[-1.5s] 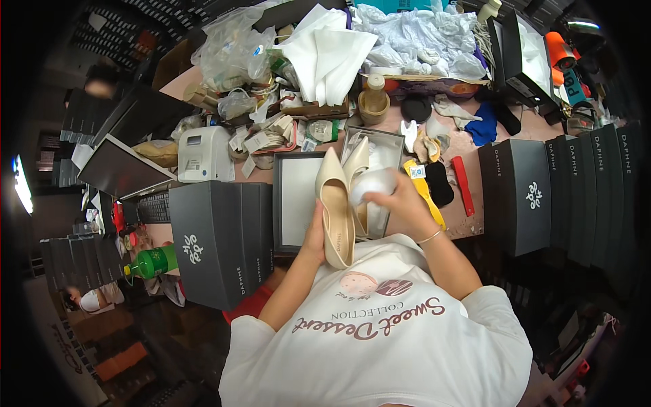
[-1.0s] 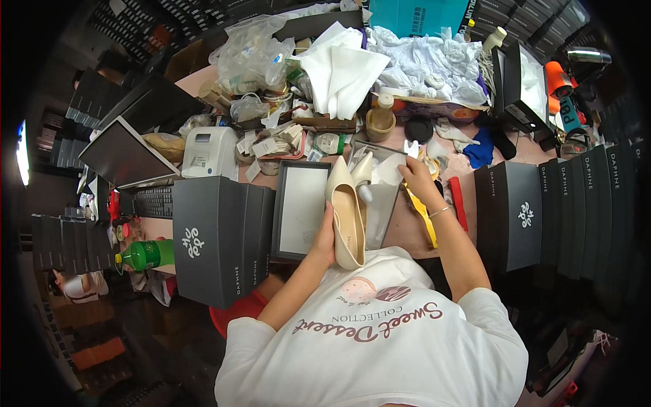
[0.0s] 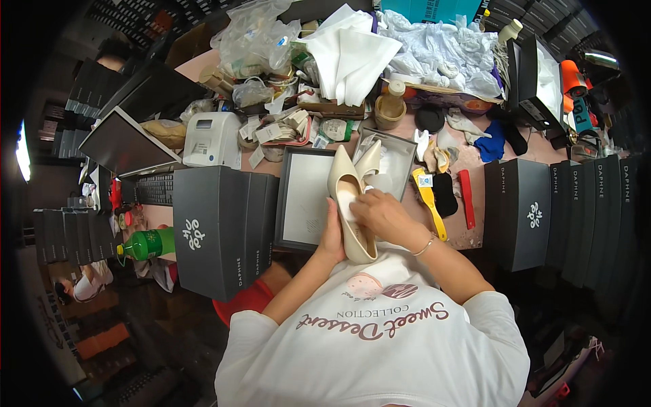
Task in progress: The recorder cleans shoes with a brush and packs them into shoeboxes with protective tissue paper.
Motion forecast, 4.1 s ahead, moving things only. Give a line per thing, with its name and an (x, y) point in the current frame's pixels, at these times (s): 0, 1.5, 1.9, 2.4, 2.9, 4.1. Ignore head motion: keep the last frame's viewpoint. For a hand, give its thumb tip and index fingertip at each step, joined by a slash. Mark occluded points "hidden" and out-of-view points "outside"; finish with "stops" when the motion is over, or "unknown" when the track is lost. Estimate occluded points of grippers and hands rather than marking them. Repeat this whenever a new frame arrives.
cream pointed high-heel shoe: (350, 206) (338, 209) (342, 204) (349, 205) (306, 181) (302, 200)
cream pointed high-heel shoe: (368, 168) (368, 168) (368, 168) (368, 168) (371, 180) (349, 203)
white paper shoe stuffing: (346, 205) (331, 193) hidden hidden hidden hidden
translucent toe insert: hidden hidden (345, 197) (346, 183) hidden (305, 184)
left hand: (328, 198)/(362, 195) (324, 200)/(348, 200) (331, 198)/(352, 193) (346, 207)/(360, 202) (317, 188)/(309, 175) (336, 190)/(347, 190)
right hand: (362, 214)/(359, 207) (375, 195)/(368, 182) (349, 205)/(348, 189) (342, 190)/(352, 167) (356, 220)/(360, 190) (359, 201)/(354, 187)

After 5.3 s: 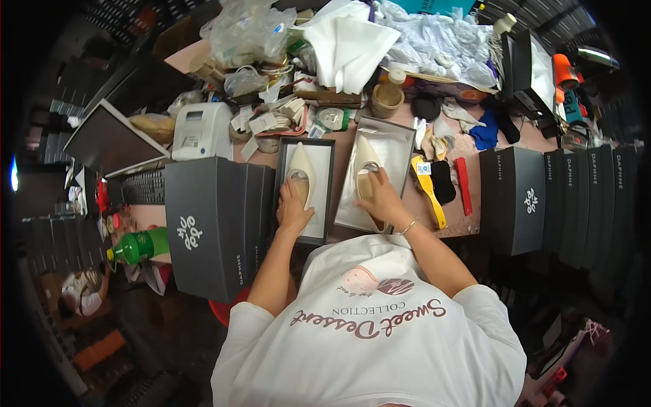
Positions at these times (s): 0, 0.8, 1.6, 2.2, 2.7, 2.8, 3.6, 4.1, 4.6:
cream pointed high-heel shoe: (299, 180) (334, 198) (383, 212) (396, 200) (389, 182) (386, 184) (373, 216) (368, 208) (368, 217)
cream pointed high-heel shoe: (367, 181) (387, 201) (373, 161) stops
small yellowish cleaning cloth: (438, 147) (438, 147) (438, 142) (440, 133) (402, 71) (396, 74) (447, 132) (401, 77) (377, 204)
small clear bottle with white cap: (393, 88) (393, 88) (393, 88) (393, 88) (395, 86) (391, 87) (435, 96) (394, 84) (396, 87)
left hand: (311, 208)/(285, 178) (295, 195)/(353, 198) (364, 202)/(396, 196) (386, 180)/(408, 182) (375, 164)/(399, 165) (371, 166)/(397, 163) (365, 186)/(389, 178) (351, 171)/(376, 168) (352, 180)/(377, 170)
right hand: (361, 200)/(372, 174) (408, 224)/(380, 191) (435, 151)/(444, 141) (448, 139)/(434, 126) (402, 82)/(398, 68) (396, 86)/(393, 70) (457, 119)/(449, 117) (401, 84)/(400, 69) (386, 206)/(387, 200)

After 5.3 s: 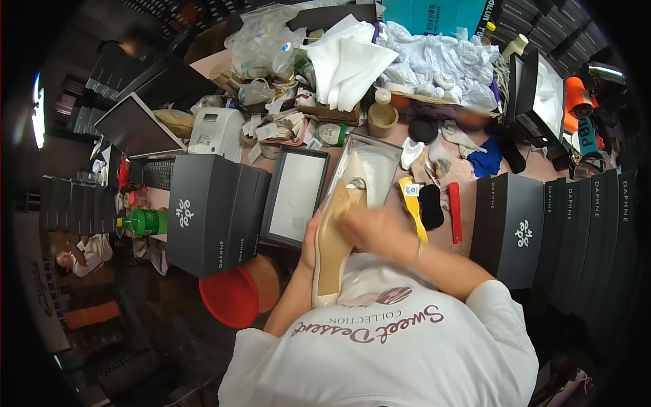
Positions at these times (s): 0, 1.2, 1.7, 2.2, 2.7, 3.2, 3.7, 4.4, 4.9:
cream pointed high-heel shoe: (332, 241) (335, 239) (324, 242) (295, 190) stops
cream pointed high-heel shoe: (354, 180) (354, 180) (354, 180) (354, 192) (351, 215) (337, 238) (339, 248) (340, 242) (327, 211)
small yellowish cleaning cloth: (344, 216) (331, 186) (305, 245) (388, 184) (384, 144) (340, 209) (357, 201) (375, 192) (422, 149)
left hand: (317, 207)/(344, 196) (314, 202)/(344, 197) (302, 207)/(332, 201) (365, 232)/(352, 223) (303, 246)/(313, 245) (328, 196)/(362, 202) (327, 200)/(355, 207) (330, 201)/(360, 203) (302, 176)/(337, 174)
right hand: (342, 236)/(346, 235) (339, 216)/(339, 211) (329, 249)/(324, 245) (391, 185)/(388, 188) (378, 141)/(373, 143) (360, 219)/(361, 213) (340, 219)/(341, 214) (358, 256)/(358, 253) (378, 196)/(379, 174)

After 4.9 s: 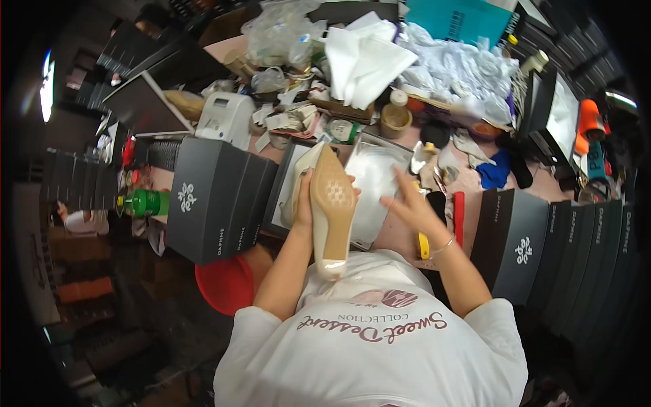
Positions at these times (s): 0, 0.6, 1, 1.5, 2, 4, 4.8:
cream pointed high-heel shoe: (299, 181) (296, 177) (337, 214) (312, 189) (288, 186) stops
cream pointed high-heel shoe: (332, 209) (384, 190) (375, 202) (454, 189) (467, 214) stops
translucent tissue liner with sticker: hidden hidden hidden (369, 189) (371, 185) (354, 184) (356, 188)
white fabric shoe bag: hidden hidden hidden hidden hidden (340, 199) (365, 190)
left hand: (310, 171)/(345, 172) (292, 189)/(299, 189) (336, 213)/(353, 216) (304, 199)/(314, 194) (340, 201)/(340, 189) (288, 146)/(285, 140) (353, 189)/(334, 166)
right hand: (384, 198)/(387, 177) (390, 206)/(381, 191) (382, 221)/(365, 207) (449, 219)/(452, 209) (358, 215)/(361, 193) (352, 209)/(345, 194) (348, 203)/(350, 180)

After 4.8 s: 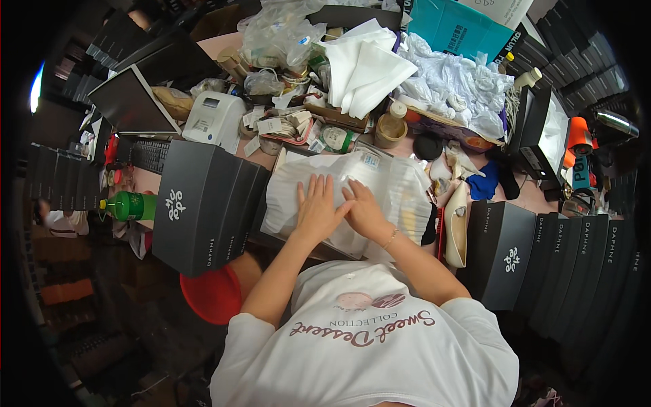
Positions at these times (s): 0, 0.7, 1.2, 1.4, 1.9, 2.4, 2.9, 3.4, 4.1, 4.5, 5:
cream pointed high-heel shoe: (457, 224) (457, 224) (457, 224) (457, 224) (457, 224) (457, 224) (465, 226) (417, 232) hidden hidden hidden
open shoebox base: (358, 203) (389, 201) (356, 215) stops
translucent tissue liner with sticker: (351, 198) (396, 209) (356, 216) (367, 229) stops
white fabric shoe bag: (359, 196) (387, 185) (359, 200) (349, 204) (328, 182) (333, 208) (362, 193) (390, 183) (415, 195) (417, 204) (362, 161)
white fabric shoe bag: hidden (372, 231) (359, 235) (354, 236) (341, 240) hidden hidden hidden hidden hidden hidden
left hand: (347, 199)/(329, 175) (347, 187)/(358, 181) (348, 242)/(350, 223) (346, 253)/(347, 239) (312, 183)/(316, 175) (311, 205)/(316, 192) (362, 182)/(376, 175) (395, 196)/(402, 182) (417, 275)/(442, 270) (386, 286)/(403, 267) (367, 219)/(348, 193)
right hand: (341, 212)/(343, 189) (409, 228)/(425, 190) (360, 219)/(370, 192) (358, 205)/(364, 197) (361, 221)/(367, 210) (385, 227)/(389, 195) (454, 258)/(466, 235) (433, 249)/(420, 230) (416, 248)/(416, 224) (393, 235)/(405, 211) (410, 230)/(414, 205)

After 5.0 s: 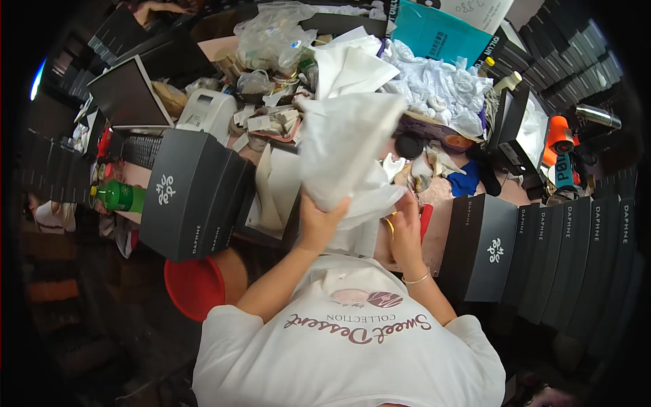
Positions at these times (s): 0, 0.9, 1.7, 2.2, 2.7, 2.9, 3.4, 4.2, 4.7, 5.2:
cream pointed high-heel shoe: (267, 191) (267, 191) (267, 191) (284, 208) (274, 271) (292, 249) hidden hidden hidden hidden
translucent tissue liner with sticker: (351, 232) (351, 232) (351, 232) (351, 232) (351, 232) (351, 232) (351, 232) (351, 232) (351, 232) (347, 202)
white fabric shoe bag: (346, 158) (329, 210) (337, 207) stops
white fabric shoe bag: hidden (282, 186) (241, 281) (249, 254) (251, 223) (275, 213) (318, 216) (271, 198) (414, 219) (408, 237)
left hand: (349, 207)/(331, 183) (258, 175)/(271, 170) (233, 294)/(231, 286) (236, 261)/(231, 260) (243, 240)/(240, 234) (255, 249)/(257, 241) (334, 275)/(341, 268) (276, 230)/(267, 201) (333, 221)/(328, 212) (296, 236)/(302, 245)
right hand: (390, 216)/(394, 195) (322, 220)/(336, 191) (277, 230)/(290, 203) (296, 220)/(296, 206) (305, 284)/(293, 271) (311, 248)/(300, 242) (342, 246)/(331, 227) (346, 259)/(328, 246) (425, 210)/(411, 206) (417, 232)/(407, 218)

